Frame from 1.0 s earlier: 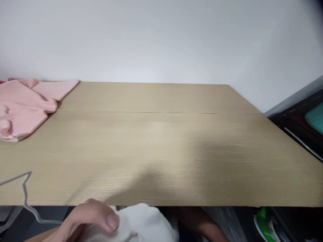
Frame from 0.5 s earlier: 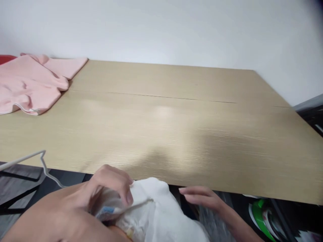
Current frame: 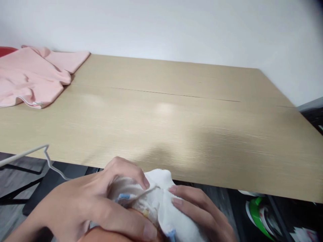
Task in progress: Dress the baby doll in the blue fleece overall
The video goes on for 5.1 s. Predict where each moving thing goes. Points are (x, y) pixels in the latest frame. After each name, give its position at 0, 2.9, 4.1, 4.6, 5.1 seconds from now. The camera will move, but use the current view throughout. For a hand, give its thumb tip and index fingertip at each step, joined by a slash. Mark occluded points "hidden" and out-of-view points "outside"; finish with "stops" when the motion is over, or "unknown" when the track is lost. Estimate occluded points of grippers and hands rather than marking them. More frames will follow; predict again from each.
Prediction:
baby doll in white outfit: (151, 205) (167, 161) (169, 115) (170, 118) (169, 118)
right hand: outside/(177, 204) (190, 139)/(191, 128) (191, 102)/(190, 96) stops

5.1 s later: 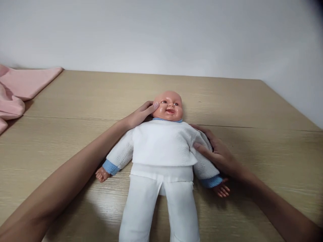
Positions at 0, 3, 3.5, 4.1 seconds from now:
baby doll in white outfit: (163, 158) (166, 176) stops
left hand: (158, 102)/(161, 107) outside outside outside

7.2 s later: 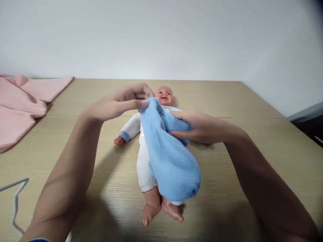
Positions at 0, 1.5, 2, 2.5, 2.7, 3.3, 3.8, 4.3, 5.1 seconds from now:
blue fleece overall: (171, 151) (223, 143) (202, 164) (231, 156) (237, 153) (211, 190) (181, 173) (170, 190) (167, 177)
left hand: (153, 106)/(152, 106) (183, 131)/(174, 122) (200, 127)/(215, 123) (181, 151)/(193, 142) (187, 144)/(191, 137) (202, 140)/(189, 143) (170, 156)/(169, 142) (149, 223)/(163, 174) (136, 194)/(153, 170)
right hand: (166, 136)/(164, 129) (245, 99)/(223, 107) (192, 168)/(192, 165) unknown

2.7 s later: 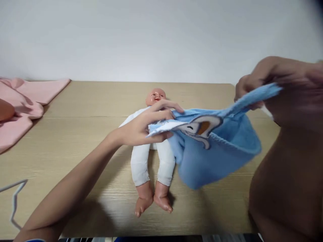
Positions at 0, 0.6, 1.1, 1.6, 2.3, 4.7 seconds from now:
blue fleece overall: (212, 145) (187, 173) (169, 164) (159, 179) (157, 168) (152, 207)
left hand: (174, 139)/(178, 133) (179, 133)/(170, 135) (159, 149)/(160, 138) (140, 204)/(154, 166) (129, 181)/(146, 164) (132, 198)/(135, 177)
right hand: (296, 65)/(253, 99) (204, 144)/(186, 142) (171, 180)/(153, 151) (158, 159)/(148, 148) (160, 167)/(147, 151) (154, 197)/(145, 185)

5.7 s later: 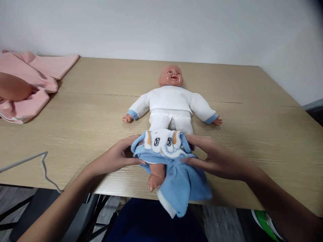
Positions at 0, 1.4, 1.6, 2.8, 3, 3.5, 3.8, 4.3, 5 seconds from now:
blue fleece overall: (172, 167) (178, 169) (184, 165) (186, 153) (184, 154) (191, 173) (192, 169) (190, 162) (182, 157)
left hand: (147, 162)/(150, 145) (192, 152)/(190, 152) (177, 174)/(180, 159) (187, 153)/(179, 155) (196, 155)/(188, 155) (187, 173)/(189, 162) (188, 171)/(194, 154) (194, 166)/(208, 144) (195, 164)/(189, 155)
right hand: (178, 158)/(184, 155) (208, 179)/(191, 165) (216, 156)/(196, 149) (201, 160)/(190, 150) (199, 149)/(191, 145) (201, 177)/(197, 169) (204, 174)/(198, 165) (201, 169)/(209, 160) (201, 165)/(199, 152)

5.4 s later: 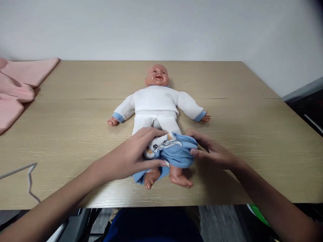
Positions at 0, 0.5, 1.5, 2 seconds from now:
blue fleece overall: (169, 152) (159, 150) (163, 148) (161, 144)
left hand: (166, 164)/(168, 139) (137, 155)/(137, 155) (153, 156)/(143, 138) (150, 150)/(146, 145)
right hand: (187, 153)/(186, 149) (173, 129)/(176, 129) (167, 128)/(168, 128) (166, 119)/(167, 120)

